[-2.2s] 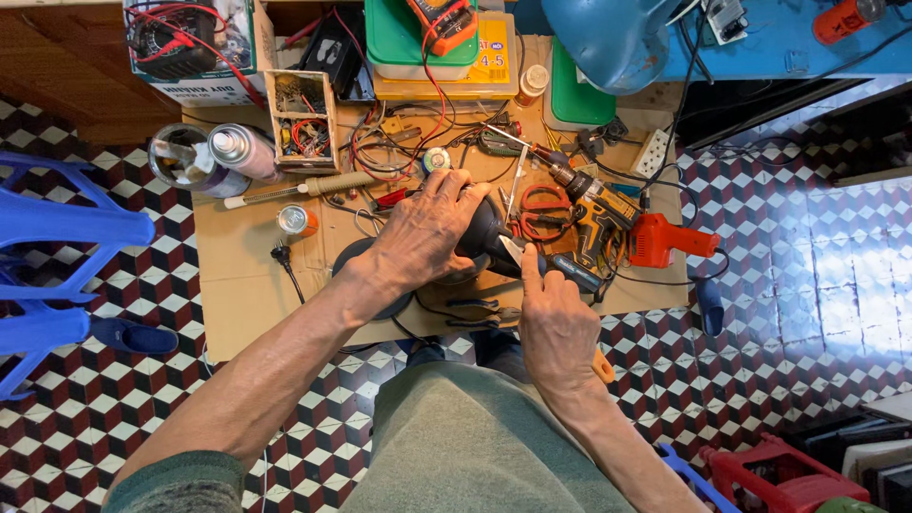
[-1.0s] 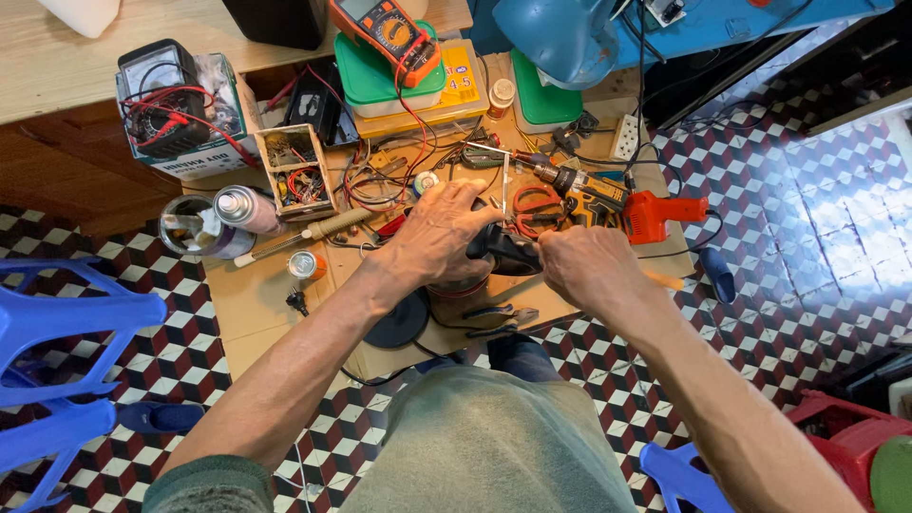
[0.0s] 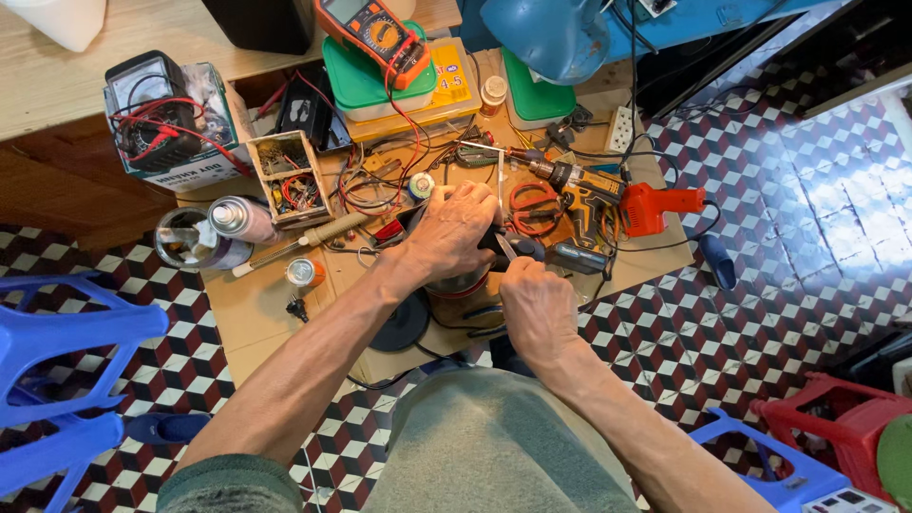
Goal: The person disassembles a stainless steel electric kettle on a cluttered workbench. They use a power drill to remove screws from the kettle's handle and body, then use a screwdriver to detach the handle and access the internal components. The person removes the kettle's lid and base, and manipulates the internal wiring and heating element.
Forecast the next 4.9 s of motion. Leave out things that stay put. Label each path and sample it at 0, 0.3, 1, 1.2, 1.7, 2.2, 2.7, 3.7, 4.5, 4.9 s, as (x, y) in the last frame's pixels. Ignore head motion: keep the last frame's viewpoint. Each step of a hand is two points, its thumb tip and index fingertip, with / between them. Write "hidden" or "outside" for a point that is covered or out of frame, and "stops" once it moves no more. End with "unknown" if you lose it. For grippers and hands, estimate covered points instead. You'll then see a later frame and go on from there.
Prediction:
stainless steel kettle with black handle: (462, 251) (461, 253) (458, 249) (457, 250) (455, 253) (443, 243) (438, 244) stops
small black kettle lid: hidden hidden hidden hidden hidden (432, 238) (327, 356) (271, 363) stops
knife with orange handle: (530, 278) (523, 283) (581, 271) (586, 259) (538, 246) (570, 235) (490, 344) (495, 350) (526, 207) (526, 207)
left hand: (489, 258)/(496, 222) (491, 254)/(497, 221) (486, 255)/(494, 220) (487, 258)/(494, 219) (482, 257)/(494, 215) (460, 261)/(450, 227) (282, 349)/(301, 340) (299, 348)/(295, 340) (474, 269)/(456, 250) (473, 264)/(457, 245)
right hand: (522, 284)/(526, 279) (521, 285)/(525, 280) (529, 264)/(542, 262) (538, 259)/(544, 259) (511, 246)/(542, 259) (543, 242)/(555, 262) (459, 349)/(454, 351) (458, 357)/(442, 344) (512, 265)/(497, 241) (513, 285)/(510, 251)

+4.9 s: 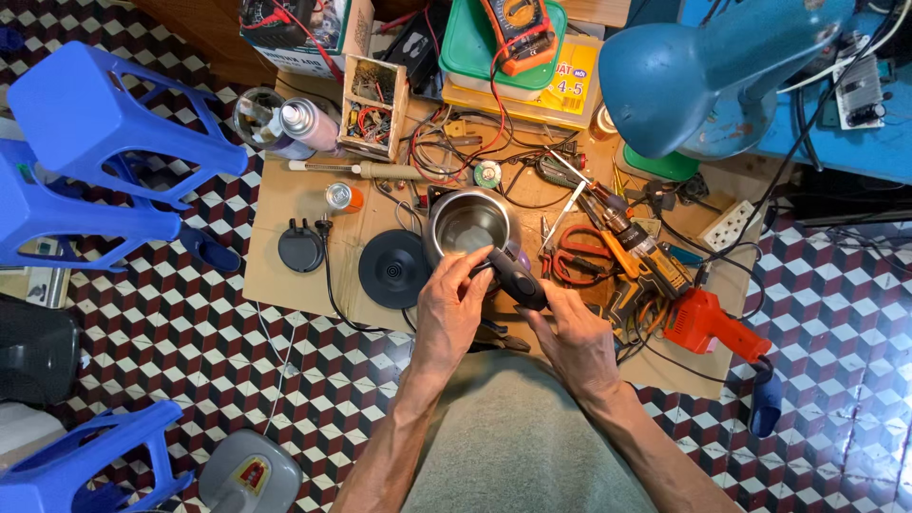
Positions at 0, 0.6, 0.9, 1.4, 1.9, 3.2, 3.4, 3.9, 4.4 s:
stainless steel kettle with black handle: (475, 237) (490, 227) (481, 225) (473, 235) (488, 237) (488, 242) (488, 240) (476, 260) (483, 248)
black and orange screwdriver: hidden hidden hidden hidden hidden (622, 209) (652, 233) (605, 218) (541, 312)
left hand: (491, 275)/(487, 248) (513, 262)/(515, 241) (516, 253)/(516, 234) (510, 288)/(477, 264) (519, 305)/(482, 277) (502, 330)/(469, 285) (502, 321)/(472, 266) (434, 292)/(420, 279) (459, 291)/(456, 274)
right hand: (525, 315)/(542, 281) (554, 300)/(566, 264) (548, 295)/(557, 260) (517, 321)/(527, 284) (663, 232)/(663, 229) (617, 214)/(635, 208) (639, 229)/(658, 216) (584, 226)/(590, 211) (503, 314)/(516, 311)

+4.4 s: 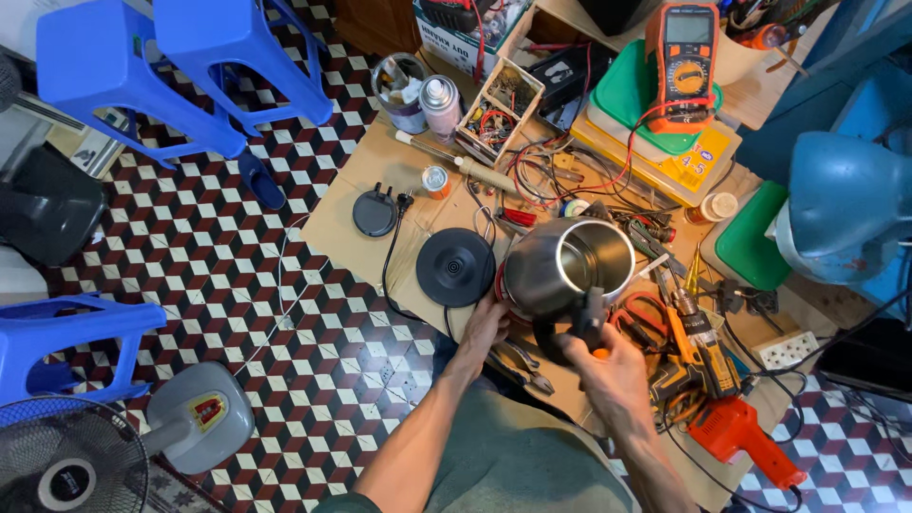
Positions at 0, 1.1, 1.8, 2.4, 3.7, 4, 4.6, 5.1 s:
stainless steel kettle with black handle: (567, 271) (655, 360) (590, 314) (561, 316) (552, 260) stops
black and orange screwdriver: (598, 349) (687, 474) (632, 426) (569, 436) (533, 474) (528, 476) (554, 386) (585, 424)
round red tin with picture lid: (506, 288) (554, 287) (303, 197) (365, 174) (365, 164) stops
left hand: (503, 300)/(500, 284) (540, 288)/(509, 263) (292, 214)/(276, 198) (351, 171)/(355, 166) (452, 222)/(461, 201) (469, 219)/(476, 214) (389, 180)/(387, 176) (443, 187)/(443, 156)
right hand: (564, 338)/(570, 339) (650, 445)/(660, 431) (600, 403)/(611, 399) (550, 407)/(556, 411) (518, 435)/(554, 438) (510, 438)/(546, 438) (558, 358)/(596, 349) (612, 392)/(625, 406)

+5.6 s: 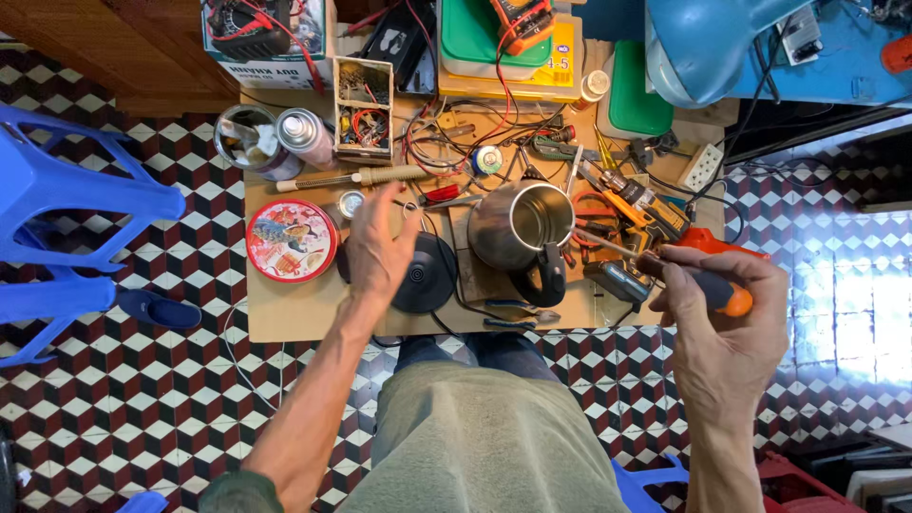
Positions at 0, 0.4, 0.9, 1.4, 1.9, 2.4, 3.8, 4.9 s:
black and orange screwdriver: (677, 275) (645, 276) (645, 271) (642, 268) (649, 263) (619, 270) (579, 256) hidden
left hand: (418, 214)/(394, 187) (560, 299)/(521, 279) (543, 293)/(513, 276) (544, 292)/(515, 277) (543, 291)/(513, 276) (547, 302)/(505, 271) (551, 299)/(509, 261) (550, 254)/(540, 242)
right hand: (674, 273)/(708, 262) (639, 262)/(666, 251) (638, 260)/(663, 249) (636, 258)/(659, 247) (645, 247)/(665, 244) (601, 276)/(608, 251) (591, 269)/(600, 247) (592, 270)/(568, 237)

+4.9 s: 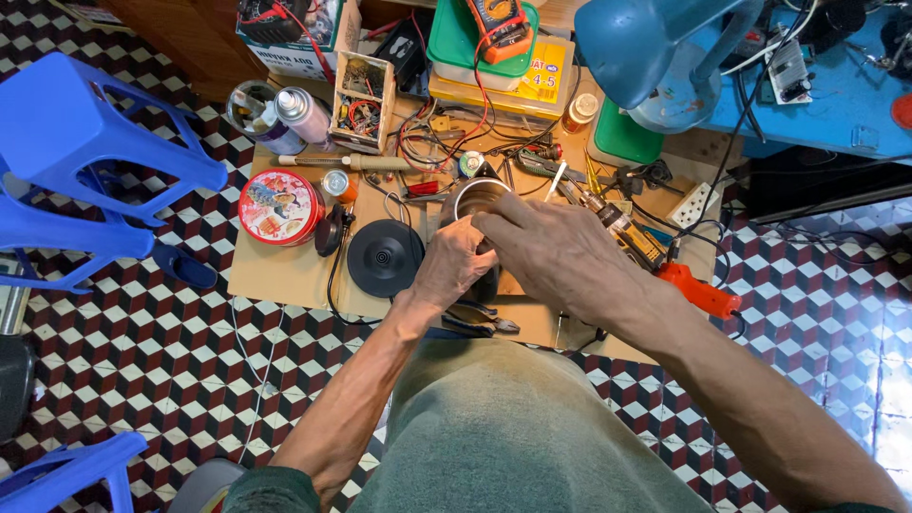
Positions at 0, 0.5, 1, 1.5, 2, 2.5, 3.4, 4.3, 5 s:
black and orange screwdriver: hidden hidden (519, 245) (520, 240) (528, 223) (553, 245) (592, 297) (554, 292) (500, 262)
left hand: (499, 247)/(490, 234) (497, 260)/(497, 229) (479, 265)/(497, 232) (482, 258)/(502, 221) (488, 258)/(502, 221) (493, 253)/(501, 226) (513, 244)/(517, 229) (395, 215)/(393, 225) (304, 196)/(306, 204)
right hand: (498, 250)/(479, 217) (525, 247)/(505, 211) (515, 244)/(525, 213) (526, 225)/(538, 207) (526, 235)/(540, 196) (561, 244)/(586, 236) (614, 295)/(635, 300) (575, 296)/(591, 301) (509, 262)/(534, 256)

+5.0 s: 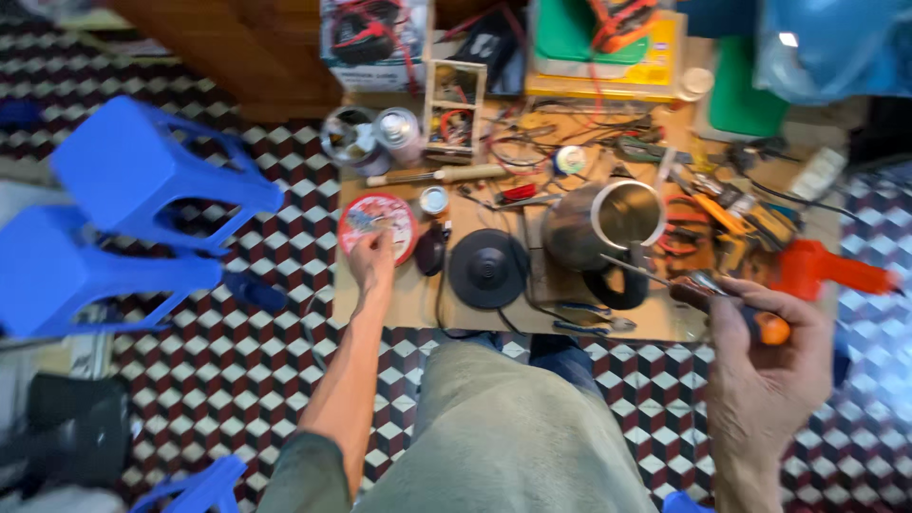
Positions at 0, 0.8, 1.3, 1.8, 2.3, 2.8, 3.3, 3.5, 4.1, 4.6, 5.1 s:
stainless steel kettle with black handle: (603, 228) (603, 228) (610, 231) (610, 229) (611, 232) (617, 233) (638, 240) (632, 240) (646, 258) (622, 259) (614, 228)
black and orange screwdriver: (705, 299) (722, 287) (705, 284) (705, 280) (696, 275) (683, 267) hidden hidden hidden hidden (707, 267)
left hand: (387, 228)/(386, 235) (613, 272)/(609, 269) (609, 268)/(604, 264) (613, 265)/(607, 264) (610, 264)/(602, 267) (608, 263)/(599, 262) (646, 276)/(651, 265) (647, 265)/(632, 255) (645, 259)/(632, 247) (625, 275)/(622, 247) (615, 261)/(614, 246)
right hand: (720, 299)/(751, 292) (734, 280)/(761, 275) (701, 280)/(727, 269) (702, 275)/(729, 265) (661, 268)/(709, 278) (670, 282)/(689, 253) (676, 296)/(688, 248) (657, 264)/(696, 263) (659, 263)/(674, 254) (683, 271)/(701, 249) (708, 267)/(735, 234)

